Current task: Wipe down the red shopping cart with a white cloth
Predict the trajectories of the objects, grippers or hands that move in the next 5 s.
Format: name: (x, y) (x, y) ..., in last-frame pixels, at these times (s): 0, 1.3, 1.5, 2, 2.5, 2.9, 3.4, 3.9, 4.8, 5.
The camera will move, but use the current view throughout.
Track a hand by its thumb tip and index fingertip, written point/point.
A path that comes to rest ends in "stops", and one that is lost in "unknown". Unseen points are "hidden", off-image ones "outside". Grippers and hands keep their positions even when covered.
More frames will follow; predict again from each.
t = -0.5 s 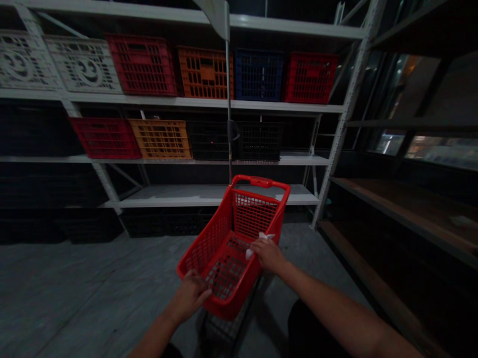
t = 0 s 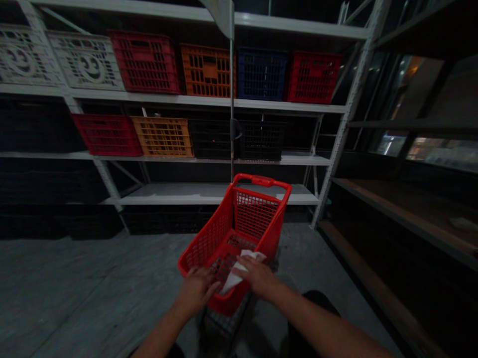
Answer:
red shopping cart: (236, 249) (230, 254) (228, 252) (225, 251) (226, 250) (228, 251) (226, 251) (223, 248) (220, 241) (220, 243)
white cloth: (241, 267) (274, 218) (267, 226) (267, 226) (300, 212) (299, 220) (299, 231) (287, 208) (261, 204) (255, 230)
left hand: (220, 282)/(216, 285) (193, 282)/(186, 297) (212, 267)/(210, 277) (220, 262)/(212, 268) (216, 265)/(207, 272) (215, 265)/(206, 272) (213, 267)/(206, 275) (211, 256)/(208, 256) (215, 250)/(219, 257) (214, 251)/(217, 260)
right hand: (243, 277)/(232, 269) (278, 224)/(270, 215) (269, 230)/(263, 221) (275, 233)/(266, 221) (309, 223)/(304, 208) (298, 234)/(297, 218) (290, 243)/(298, 231) (293, 210)/(286, 208) (266, 214)/(259, 208) (268, 247)/(256, 233)

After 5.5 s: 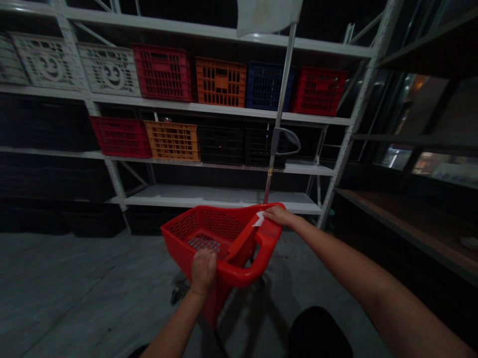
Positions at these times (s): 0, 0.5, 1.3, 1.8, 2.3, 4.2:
red shopping cart: (223, 249) (224, 247) (224, 244) (226, 242) (231, 240) (219, 247)
white cloth: (261, 218) (250, 254) (240, 256) (285, 213) (259, 235) hidden
left hand: (214, 256)/(219, 262) (217, 252)/(220, 260) (216, 251)/(220, 255) (207, 242)/(213, 250) (242, 240)/(227, 252) (199, 241)/(186, 254)
right hand: (262, 214)/(264, 221) (248, 254)/(254, 256) (234, 268)/(244, 266) (288, 221)/(283, 213) (244, 264)/(252, 242) unknown

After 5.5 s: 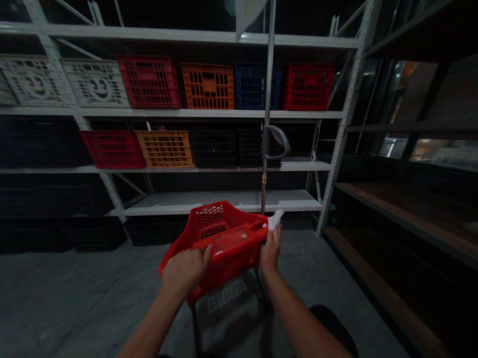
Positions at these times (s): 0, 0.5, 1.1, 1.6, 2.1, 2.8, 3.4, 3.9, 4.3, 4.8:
red shopping cart: (220, 249) (215, 255) (207, 259) (210, 260) (217, 255) (238, 251) (247, 257) (243, 261) (241, 264) (241, 266)
white cloth: (274, 220) (261, 220) (247, 235) (248, 184) (241, 202) (258, 243) (252, 252) (229, 256) (207, 259) (206, 255)
left hand: (211, 249)/(199, 261) (190, 257)/(182, 267) (216, 265)/(216, 258) (234, 273)/(229, 272) (224, 267)/(221, 265) (216, 255)/(218, 254) (230, 265)/(217, 273) (216, 268)/(204, 275) (201, 275)/(189, 282) (199, 277)/(188, 285)
right hand: (270, 230)/(271, 221) (261, 224)/(258, 220) (243, 238)/(242, 230) (245, 182)/(244, 180) (236, 202)/(239, 201) (256, 242)/(251, 246) (250, 253)/(245, 259) unknown

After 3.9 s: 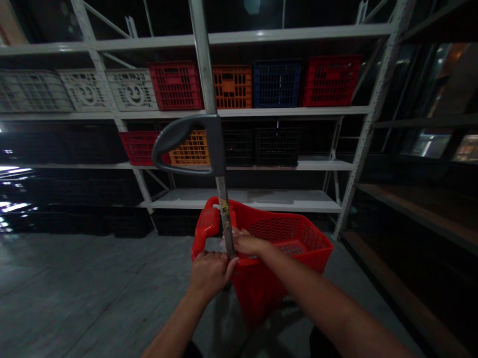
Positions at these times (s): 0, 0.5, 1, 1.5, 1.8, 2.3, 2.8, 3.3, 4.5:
white cloth: (247, 249) (227, 250) (225, 246) (229, 215) (240, 238) (274, 252) (271, 252) (319, 247) (272, 252)
left hand: (236, 259)/(225, 264) (223, 263)/(212, 269) (221, 265)/(211, 271) (222, 264)/(211, 271) (225, 254)/(213, 261) (224, 247)/(214, 253) stops

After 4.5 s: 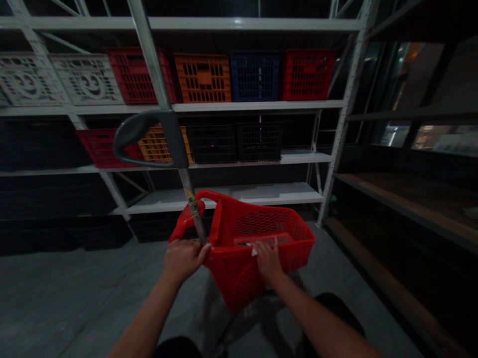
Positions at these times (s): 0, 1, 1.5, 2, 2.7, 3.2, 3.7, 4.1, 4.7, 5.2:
white cloth: (258, 248) (283, 263) (250, 309) (258, 318) (249, 292) (249, 292) (249, 312) (267, 299) (241, 290) (214, 265)
left hand: (210, 247)/(198, 253) (223, 262)/(214, 242) (247, 305)/(249, 310) (253, 321)/(255, 325) (244, 282)/(244, 293) (246, 283)/(247, 297) (232, 280)/(239, 286) (231, 290)/(226, 283) (239, 281)/(245, 284) (202, 240)/(198, 243)
right hand: (259, 253)/(250, 244) (289, 262)/(282, 259) (269, 259)/(264, 253) (251, 224)/(251, 227) (253, 248)/(247, 244) (245, 315)/(252, 273) (280, 282)/(254, 292) (271, 276)/(264, 274) (241, 302)/(235, 275) (213, 248)/(213, 241)

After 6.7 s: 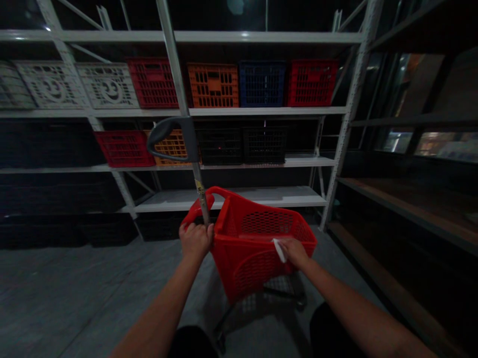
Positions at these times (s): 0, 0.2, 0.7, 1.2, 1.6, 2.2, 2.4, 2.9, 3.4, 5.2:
red shopping cart: (250, 242) (249, 241) (248, 241) (248, 238) (247, 238) (247, 238) (247, 238) (248, 239) (245, 237) (236, 235)
white cloth: (279, 250) (249, 248) (257, 251) (217, 238) (236, 243) (270, 249) (297, 251) (291, 247) (286, 243) (296, 232)
left hand: (212, 226)/(207, 232) (212, 227)/(207, 232) (208, 223)/(202, 230) (208, 222)/(203, 230) (209, 221)/(204, 229) (208, 221)/(203, 228) (208, 221)/(203, 228) (208, 223)/(204, 230) (205, 218)/(199, 215) (271, 259)/(268, 255)
right hand: (277, 244)/(273, 243) (250, 239)/(247, 244) (263, 244)/(260, 245) (215, 240)/(213, 229) (235, 236)/(234, 235) (271, 246)/(267, 242) (296, 244)/(292, 244) (216, 234)/(214, 234) (292, 245)/(287, 244) (301, 238)/(298, 236)

